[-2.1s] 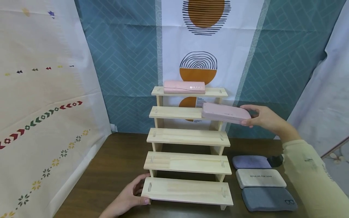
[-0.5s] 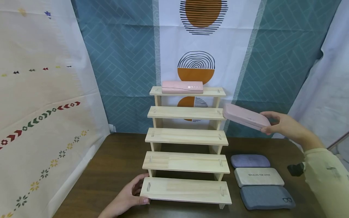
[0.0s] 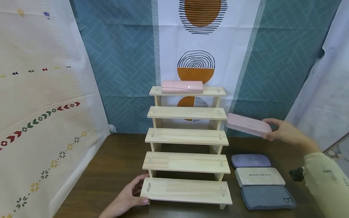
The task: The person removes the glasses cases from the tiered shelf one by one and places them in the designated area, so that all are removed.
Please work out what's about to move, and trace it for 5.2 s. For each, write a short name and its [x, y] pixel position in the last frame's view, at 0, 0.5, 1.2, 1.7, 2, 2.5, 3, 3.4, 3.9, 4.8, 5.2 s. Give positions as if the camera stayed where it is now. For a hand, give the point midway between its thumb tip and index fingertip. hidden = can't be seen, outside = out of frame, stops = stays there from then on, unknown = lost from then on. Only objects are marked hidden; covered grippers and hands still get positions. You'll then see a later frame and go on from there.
mauve-pink rounded glasses case: [249, 125] [244, 135] [243, 144] [244, 147] [244, 147] stops
light pink glasses case with curved flap: [182, 87] [182, 87] [182, 87] [182, 87] [182, 87] [182, 87] [182, 87] [182, 87] [183, 88] [188, 88] [197, 87]
right hand: [261, 129] [256, 136] [256, 144] [256, 147] [257, 148] [255, 142] [244, 100] [212, 85] [195, 86] [199, 89] [207, 87]

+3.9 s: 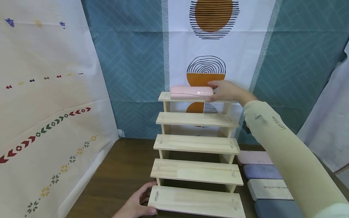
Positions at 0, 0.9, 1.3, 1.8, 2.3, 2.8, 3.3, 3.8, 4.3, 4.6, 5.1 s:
light pink glasses case with curved flap: [192, 93] [198, 93] [206, 92] [210, 90] [216, 89] [226, 86] [237, 87] [249, 93] [261, 98] [263, 101] [263, 112]
right hand: [205, 92] [209, 95] [218, 92] [222, 90] [227, 89] [237, 87] [249, 88] [263, 93] [275, 99] [276, 102] [275, 115]

